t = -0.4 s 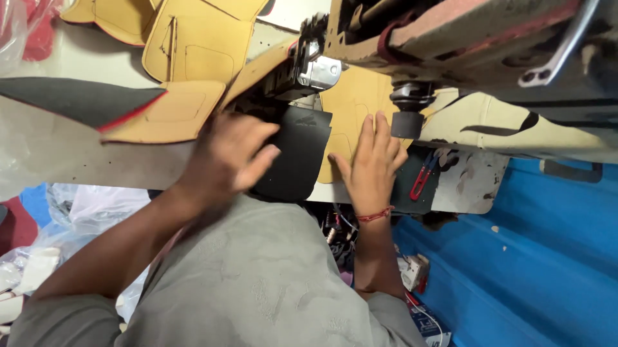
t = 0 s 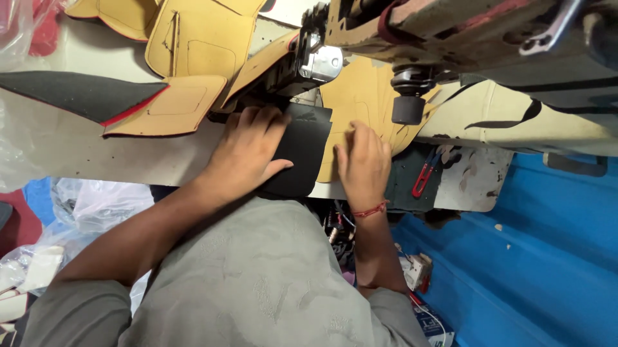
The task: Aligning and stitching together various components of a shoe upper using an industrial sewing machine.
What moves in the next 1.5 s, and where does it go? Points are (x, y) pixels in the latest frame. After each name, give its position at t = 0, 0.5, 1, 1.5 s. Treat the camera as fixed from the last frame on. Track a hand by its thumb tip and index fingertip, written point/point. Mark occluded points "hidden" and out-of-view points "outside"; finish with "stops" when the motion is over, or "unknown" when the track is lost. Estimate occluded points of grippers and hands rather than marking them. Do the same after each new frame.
black shoe upper piece: (295, 152) (303, 171) (290, 148) hidden
yellow shoe lining piece: (345, 138) (347, 139) (360, 179) (281, 151)
left hand: (289, 165)/(284, 124) (278, 173)/(280, 162) (279, 139)/(287, 124) (264, 139)/(277, 127)
right hand: (336, 149)/(352, 128) (335, 159)/(350, 138) (385, 171)/(390, 168) (309, 157)/(320, 148)

